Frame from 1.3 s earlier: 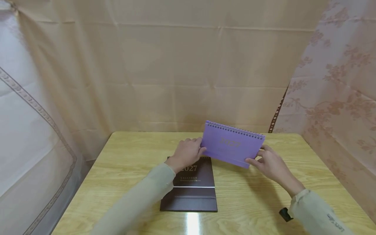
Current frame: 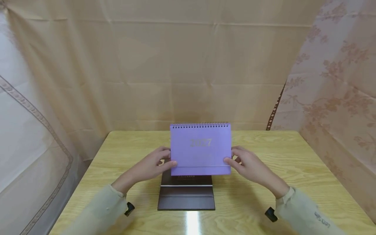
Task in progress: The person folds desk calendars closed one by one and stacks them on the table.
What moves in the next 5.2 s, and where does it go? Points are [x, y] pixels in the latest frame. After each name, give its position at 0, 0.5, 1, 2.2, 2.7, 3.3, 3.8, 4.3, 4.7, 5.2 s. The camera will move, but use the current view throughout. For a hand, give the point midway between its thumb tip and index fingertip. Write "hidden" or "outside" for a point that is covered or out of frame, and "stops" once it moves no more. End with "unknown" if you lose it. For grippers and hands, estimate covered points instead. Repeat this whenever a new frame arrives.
purple 2027 desk calendar: [201, 149] [193, 153] [194, 154] [193, 157] [191, 160] [191, 161] [190, 162] [190, 165] [189, 167] [188, 172]
left hand: [176, 162] [170, 165] [170, 165] [166, 168] [164, 168] [166, 157] [166, 155] [167, 157] [167, 159] [167, 163]
right hand: [228, 162] [221, 165] [219, 162] [220, 166] [215, 163] [215, 158] [215, 157] [214, 158] [213, 160] [212, 163]

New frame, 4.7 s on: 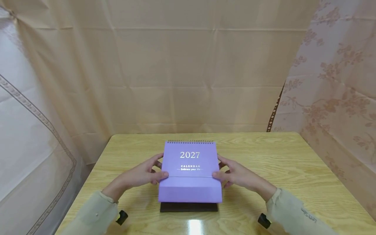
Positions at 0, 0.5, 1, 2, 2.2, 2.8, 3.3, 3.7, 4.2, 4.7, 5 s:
purple 2027 desk calendar: [190, 170] [189, 175] [189, 181] stops
left hand: [168, 163] [168, 167] [169, 172] [172, 174] [173, 175] [172, 174] [171, 174] [169, 178] [168, 181] [170, 189] [170, 191]
right hand: [213, 163] [212, 166] [210, 172] [208, 173] [209, 174] [210, 174] [207, 178] [207, 180] [206, 183] [205, 185] [206, 187]

